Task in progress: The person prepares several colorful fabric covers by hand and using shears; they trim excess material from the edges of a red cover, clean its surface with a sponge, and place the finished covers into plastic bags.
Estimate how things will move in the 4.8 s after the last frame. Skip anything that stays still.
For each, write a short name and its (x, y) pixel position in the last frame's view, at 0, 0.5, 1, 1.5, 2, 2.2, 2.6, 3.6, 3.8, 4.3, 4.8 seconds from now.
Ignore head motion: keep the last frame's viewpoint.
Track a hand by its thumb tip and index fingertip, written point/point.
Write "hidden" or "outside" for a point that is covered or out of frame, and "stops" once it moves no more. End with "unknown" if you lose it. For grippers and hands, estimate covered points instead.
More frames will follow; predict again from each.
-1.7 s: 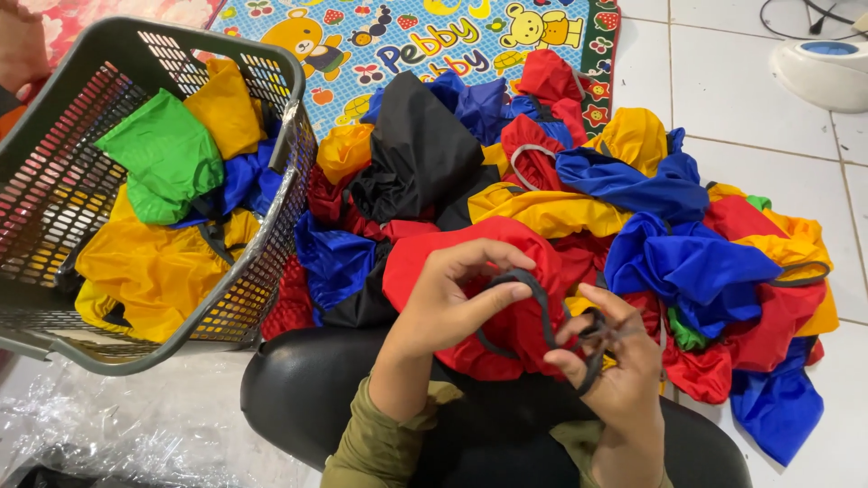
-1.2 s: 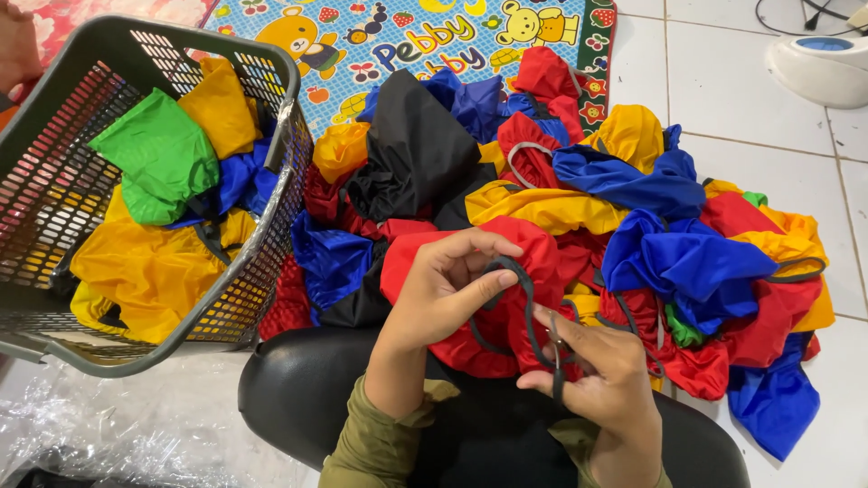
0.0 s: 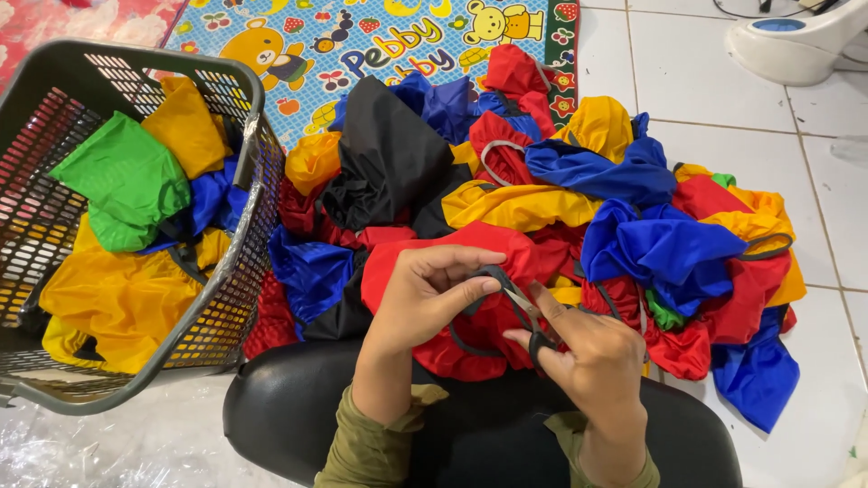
black-handled scissors: (532, 317) (535, 316) (532, 316) (533, 315) (535, 316) (533, 314) (542, 316) (547, 318) (547, 318) (545, 321) (582, 327)
left hand: (489, 288)/(499, 259) (499, 290)/(509, 264) (499, 289)/(507, 258) (500, 289)/(507, 259) (503, 292)/(514, 263) (502, 296)/(517, 271) (508, 298)/(522, 274) (515, 303)/(528, 278) (517, 302)/(527, 276) (515, 309)/(527, 285) (524, 317)/(536, 292)
right hand: (515, 332)/(535, 287) (515, 333)/(544, 294) (515, 330)/(544, 291) (514, 330)/(543, 294) (507, 337)/(538, 303) (507, 346)/(535, 316) (522, 342)/(550, 301) (531, 344)/(555, 307) (539, 341)/(557, 308) (512, 350)/(537, 318) (532, 339)/(559, 304)

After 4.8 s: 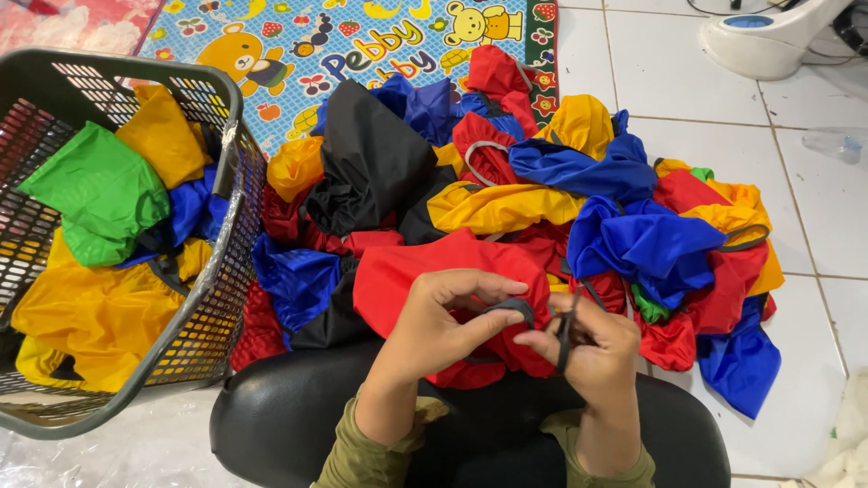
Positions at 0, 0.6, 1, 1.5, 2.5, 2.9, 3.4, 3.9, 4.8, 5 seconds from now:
red fabric cover with gray elastic trim: (461, 301) (541, 279) (510, 291) (487, 313) (489, 314) (494, 326) (500, 314) (568, 325) (514, 285) (540, 295)
black-handled scissors: (567, 325) (699, 369) (655, 388) (595, 363) (554, 351) (571, 342) (602, 323) (729, 312) (581, 330) (651, 339)
left hand: (510, 318)/(521, 293) (462, 303)/(468, 301) (432, 293)/(431, 297) (442, 290)/(443, 282) (493, 298)/(500, 272) (495, 307)/(512, 297) (478, 305)/(505, 313) (448, 292)/(458, 271) (530, 334)/(542, 316) (492, 310)/(508, 277)
right hand: (519, 339)/(544, 303) (649, 363)/(656, 333) (590, 375)/(613, 353) (535, 390)/(558, 333) (505, 346)/(539, 321) (539, 338)/(545, 321) (568, 345)/(564, 348) (684, 324)/(669, 334) (534, 345)/(550, 306) (599, 319)/(609, 316)

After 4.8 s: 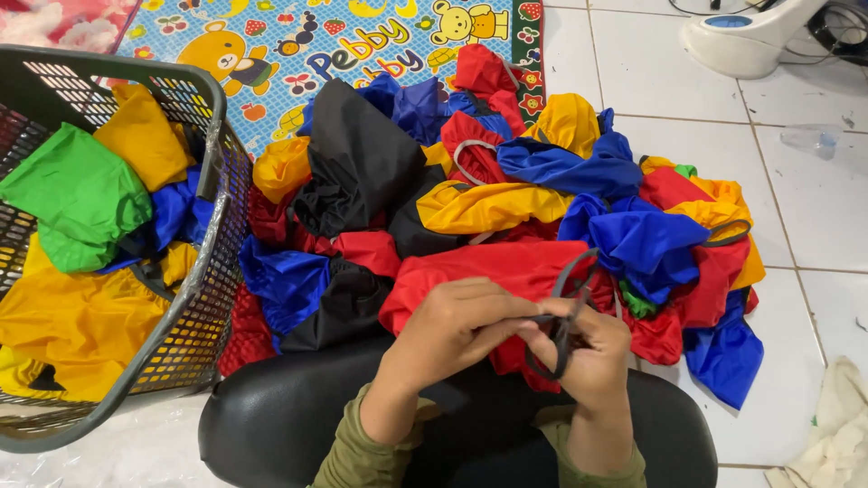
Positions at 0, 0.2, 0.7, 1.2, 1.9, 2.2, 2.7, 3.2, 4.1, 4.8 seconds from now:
red fabric cover with gray elastic trim: (502, 282) (528, 292) (536, 285) (541, 310) (493, 268) (526, 279) (524, 260) (545, 257) (434, 276) (515, 272)
black-handled scissors: (568, 325) (636, 332) (745, 345) (743, 335) (555, 316) (650, 328) (736, 334) (754, 335) (539, 328) (668, 322)
left hand: (519, 330)/(531, 311) (481, 307)/(496, 274) (451, 296)/(451, 290) (441, 297)/(469, 284) (515, 304)/(527, 278) (491, 286)/(503, 276) (451, 269)/(451, 279) (435, 263)/(427, 292) (502, 293)/(508, 287) (478, 285)/(484, 270)
right hand: (522, 341)/(538, 302) (586, 314)/(595, 311) (717, 311)/(715, 311) (725, 310)/(721, 309) (524, 324)/(541, 286) (608, 304)/(620, 298) (706, 300)/(714, 304) (732, 296)/(733, 304) (514, 326)/(530, 297) (622, 305)/(648, 292)

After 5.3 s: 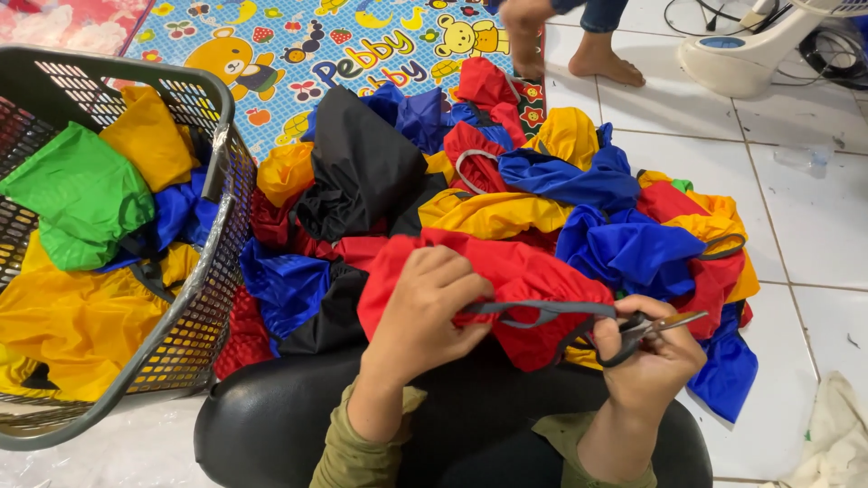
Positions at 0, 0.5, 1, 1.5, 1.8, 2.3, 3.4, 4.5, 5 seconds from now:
red fabric cover with gray elastic trim: (509, 285) (524, 288) (517, 274) (538, 285) (541, 271) (533, 274) (543, 283) (541, 280) (509, 277)
black-handled scissors: (644, 331) (679, 324) (677, 323) (708, 327) (718, 340) (713, 343) (701, 310) (674, 310) (659, 326)
left hand: (485, 314)/(487, 295) (473, 296)/(460, 296) (435, 273)/(425, 301) (494, 305)/(477, 303) (476, 287)/(468, 306) (461, 281)/(454, 306) (455, 311)/(427, 312) (434, 267)/(425, 285) (405, 260)/(385, 265)
right hand: (602, 320)/(627, 305) (633, 309)/(654, 298) (630, 306)/(654, 296) (669, 301)/(687, 299) (680, 311)/(699, 310) (682, 316)/(701, 313) (666, 300)/(670, 287) (633, 280)/(638, 285) (619, 312)/(626, 301)

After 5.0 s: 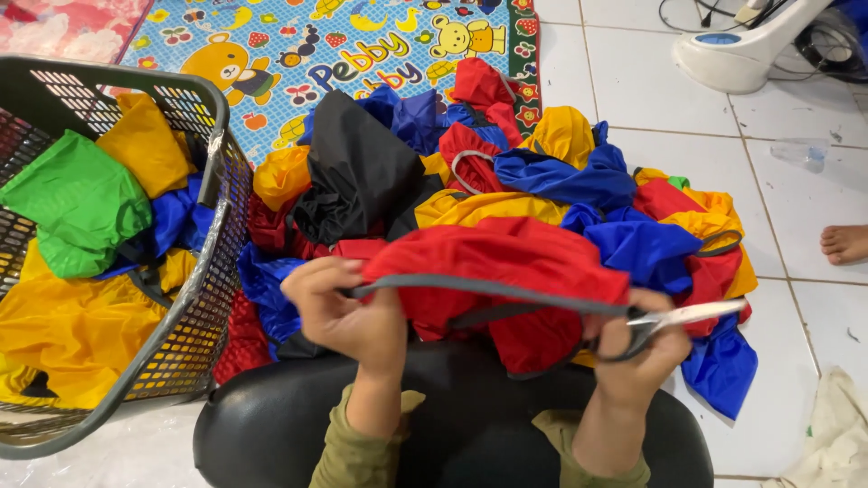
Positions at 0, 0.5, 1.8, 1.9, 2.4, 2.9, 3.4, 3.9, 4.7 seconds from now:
red fabric cover with gray elastic trim: (502, 278) (470, 274) (513, 299) (526, 287) (556, 281) (571, 272) (569, 275) (556, 267) (523, 274)
black-handled scissors: (654, 323) (548, 353) (629, 348) (685, 351) (752, 349) (781, 353) (723, 299) (687, 308) (597, 320)
left hand: (397, 264)/(376, 269) (382, 250)/(422, 237) (485, 308)/(499, 285) (452, 300)/(464, 271) (438, 287)/(436, 281) (425, 271)/(428, 251) (459, 267)/(485, 286) (472, 273)/(499, 277) (555, 355)/(565, 290)
right hand: (614, 309)/(621, 298) (526, 356)/(539, 348) (570, 343)/(596, 321) (626, 336)/(651, 318) (718, 314)/(717, 315) (759, 316)/(752, 324) (703, 279)/(707, 278) (641, 283)/(682, 274) (585, 328)/(566, 317)

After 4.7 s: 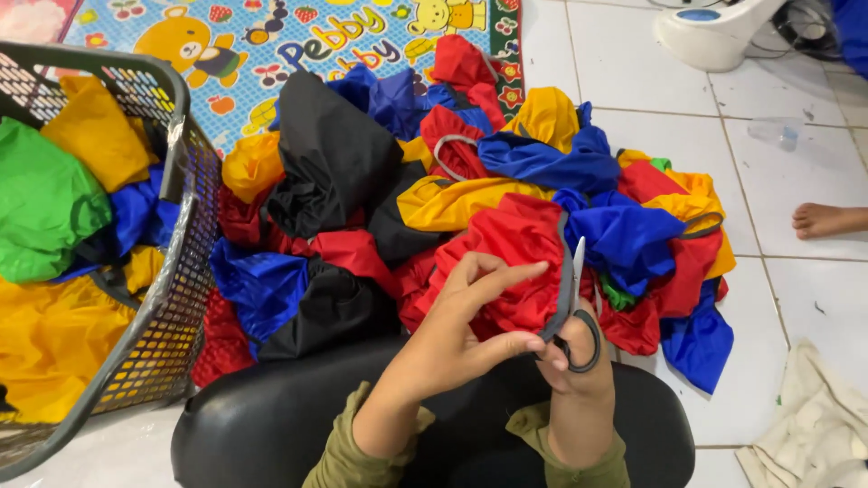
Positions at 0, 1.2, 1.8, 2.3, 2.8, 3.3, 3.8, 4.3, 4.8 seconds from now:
red fabric cover with gray elastic trim: (502, 264) (493, 284) (474, 288) (469, 287) (462, 289) (468, 292) (506, 266) (554, 296) (630, 356)
black-handled scissors: (575, 309) (566, 356) (536, 356) (535, 354) (535, 348) (583, 333) (670, 317) (708, 300) outside
left hand: (536, 349)/(545, 282) (493, 337)/(510, 323) (496, 344)/(508, 333) (499, 344)/(513, 336) (504, 339)/(514, 323) (502, 329)/(509, 313) (427, 277)/(451, 266) (452, 300)/(451, 287) (490, 437)/(518, 442)
right hand: (563, 317)/(544, 306) (508, 370)/(554, 315) (498, 369)/(540, 328) (500, 359)/(538, 327) (490, 368)/(533, 318) (521, 351)/(551, 313) (626, 307)/(626, 296) (701, 324)/(694, 307) outside/(863, 446)

